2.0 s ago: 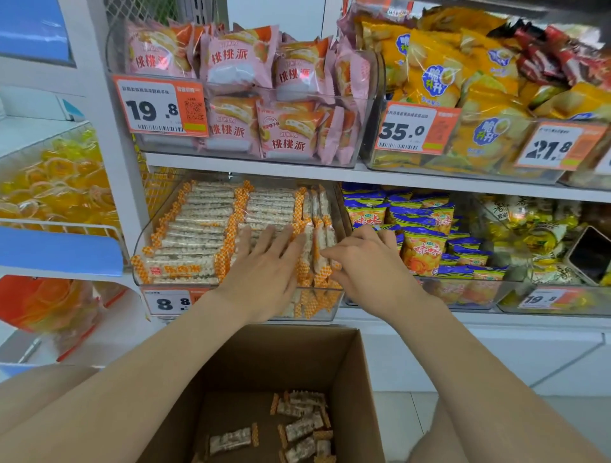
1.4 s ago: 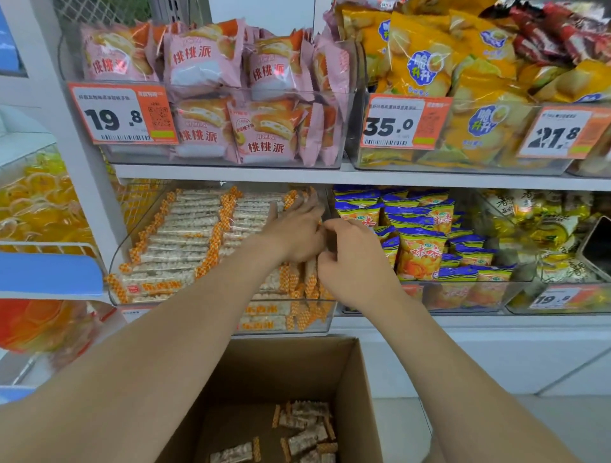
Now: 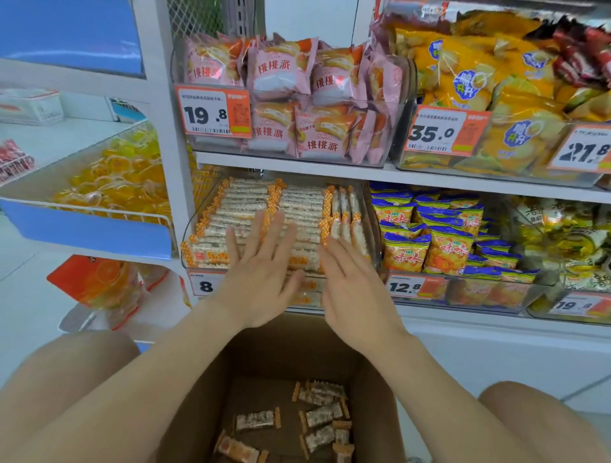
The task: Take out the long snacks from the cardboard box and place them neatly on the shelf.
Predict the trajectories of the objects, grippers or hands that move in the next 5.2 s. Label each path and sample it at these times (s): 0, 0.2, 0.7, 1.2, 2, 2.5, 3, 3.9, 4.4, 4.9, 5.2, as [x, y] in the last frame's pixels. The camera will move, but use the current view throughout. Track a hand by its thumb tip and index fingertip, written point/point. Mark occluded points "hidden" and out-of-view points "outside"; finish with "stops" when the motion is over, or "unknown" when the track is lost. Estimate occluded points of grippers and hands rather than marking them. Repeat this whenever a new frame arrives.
bunch of orange-and-white rice snack bars: hidden hidden hidden hidden hidden hidden [271, 444] [282, 418] [283, 391] [279, 368] [261, 312]
left hand: [300, 266]/[293, 222] [248, 234]/[246, 208] [253, 242]/[251, 217] [267, 330]/[270, 323] outside outside/[265, 452] outside/[244, 455] [258, 403]/[269, 393] [246, 401]/[272, 367] [269, 358]/[281, 333] [254, 304]/[270, 270]
right hand: [324, 287]/[321, 246] [294, 269]/[299, 233] [277, 256]/[286, 219] [287, 345]/[287, 358] outside [309, 461]/[304, 446] outside/[302, 461] [314, 388]/[316, 387] [312, 368]/[312, 381] [314, 343]/[321, 328] [284, 317]/[281, 285]

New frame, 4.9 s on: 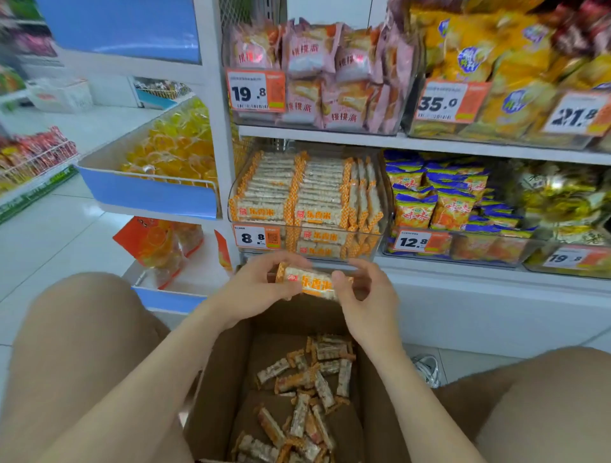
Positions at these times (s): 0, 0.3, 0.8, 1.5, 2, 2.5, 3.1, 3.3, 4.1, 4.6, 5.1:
bunch of orange-and-white rice snack bars: [313, 282] [302, 239] [291, 160] [276, 171] [273, 172] [269, 154] [269, 154] [264, 157] [269, 157] stops
left hand: [304, 280]/[313, 263] [294, 238]/[305, 212] [271, 202]/[262, 185] [278, 234]/[279, 230] [284, 229]/[278, 228] [270, 205]/[249, 199] [271, 206]/[251, 203] [271, 206]/[251, 203] [261, 214]/[257, 206] [280, 356]/[284, 354] [272, 407]/[278, 391]
right hand: [337, 272]/[343, 265] [315, 248]/[312, 228] [307, 166]/[306, 157] [284, 179]/[290, 165] [285, 179]/[286, 164] [291, 166]/[285, 155] [290, 169]/[283, 145] [287, 171]/[275, 146] [292, 193]/[284, 190] [319, 359]/[315, 359] [314, 427]/[312, 417]

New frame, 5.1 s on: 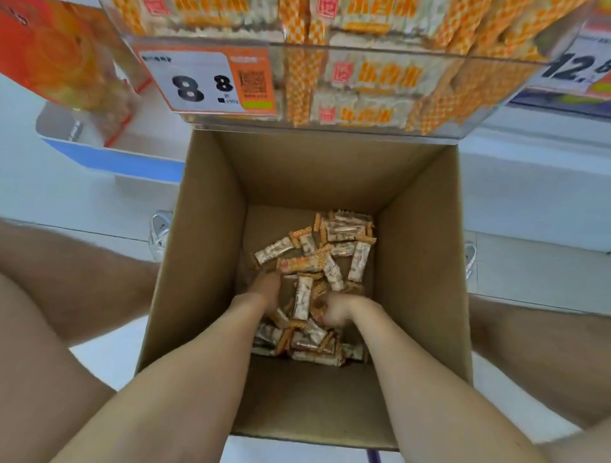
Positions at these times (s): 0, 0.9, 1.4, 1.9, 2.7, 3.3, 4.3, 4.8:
bunch of orange-and-white rice snack bars: [304, 301] [320, 228] [310, 190] outside outside outside outside outside
left hand: [272, 294]/[280, 275] [288, 235]/[296, 211] [309, 162]/[317, 120] outside outside outside outside outside
right hand: [321, 318]/[319, 302] [347, 220]/[350, 183] [338, 195]/[336, 155] outside outside outside outside outside

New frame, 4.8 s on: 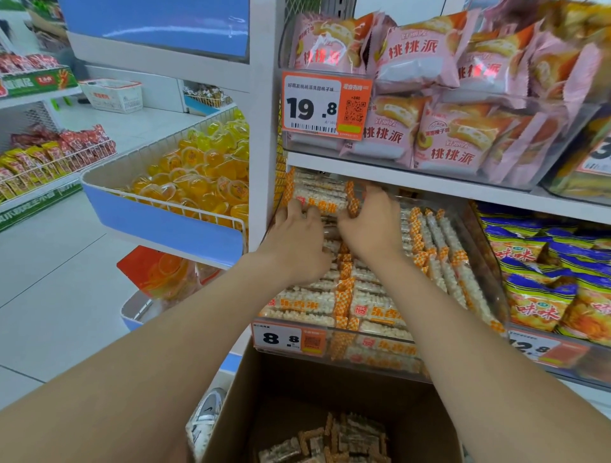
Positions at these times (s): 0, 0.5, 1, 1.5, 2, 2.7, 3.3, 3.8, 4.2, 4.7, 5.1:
bunch of orange-and-white rice snack bars: hidden outside outside outside outside outside [355, 456] outside outside [376, 427] [365, 238]
left hand: [322, 249]/[312, 216] [335, 336]/[335, 354] outside outside outside [309, 447]/[333, 448] [318, 460]/[323, 438] outside/[345, 437] outside/[359, 423] [373, 407]/[369, 358] [285, 281]/[276, 248]
right hand: [346, 209]/[353, 200] [354, 353]/[361, 381] outside outside outside [393, 433]/outside [394, 435]/[380, 442] outside/[390, 428] outside/[395, 451] [401, 460]/[387, 404] [381, 264]/[391, 238]

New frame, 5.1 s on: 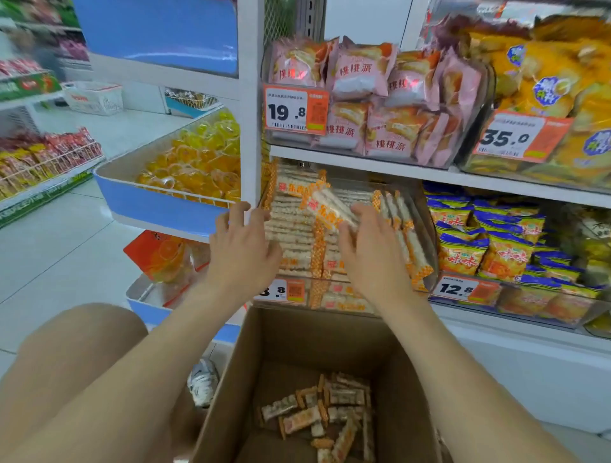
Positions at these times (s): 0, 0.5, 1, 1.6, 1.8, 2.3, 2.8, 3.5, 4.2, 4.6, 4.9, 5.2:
bunch of orange-and-white rice snack bars: [331, 208] [294, 196] [290, 198] [295, 195] stops
orange-and-white rice snack bar: hidden hidden hidden hidden hidden [357, 419] [357, 419] [357, 419] [315, 411] [335, 437] [336, 428] [326, 402]
orange-and-white rice snack bar: outside outside outside outside outside [312, 461] [306, 446] outside [293, 462] outside [295, 460] [320, 423]
left hand: [272, 242]/[264, 219] [284, 245]/[276, 243] [284, 245]/[278, 237] [297, 392]/[305, 391] [290, 428]/[294, 422] [275, 449]/[298, 416] [296, 457]/[300, 433] [286, 456]/[298, 433] [290, 431]/[297, 414] outside/[290, 439] [302, 453]/[294, 430] [313, 403]/[313, 388]
right hand: [341, 224]/[350, 207] [326, 205]/[309, 179] [312, 200]/[305, 176] [350, 397]/[339, 398] [349, 431]/[343, 430] outside/[329, 443] [328, 455]/[316, 446] [304, 447]/[299, 431] [332, 415]/[330, 401] [345, 440]/[348, 433] [341, 438]/[345, 431] [328, 417]/[333, 411]

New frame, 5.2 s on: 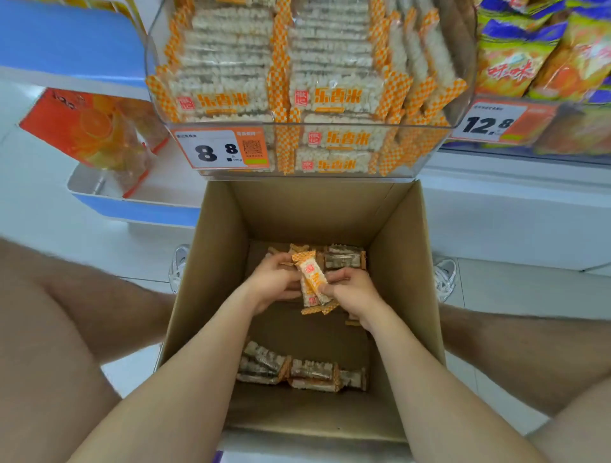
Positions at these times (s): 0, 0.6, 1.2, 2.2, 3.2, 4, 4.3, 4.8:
orange-and-white rice snack bar: [313, 276] [317, 218] [265, 197] outside outside [230, 4] hidden hidden
orange-and-white rice snack bar: [309, 294] [273, 263] [256, 208] [230, 9] [249, 7] [231, 18] hidden hidden
left hand: [302, 277]/[301, 262] [289, 246]/[285, 225] [263, 214]/[261, 168] [193, 62]/[178, 14] [238, 41]/outside [280, 290]/[284, 285] [269, 328]/[271, 322] [254, 378]/[265, 360]
right hand: [318, 287]/[324, 281] [335, 224]/[332, 211] [295, 193]/[283, 176] [256, 7]/outside [265, 9]/outside [330, 297]/[330, 299] [326, 335]/[321, 333] [302, 383]/[290, 363]

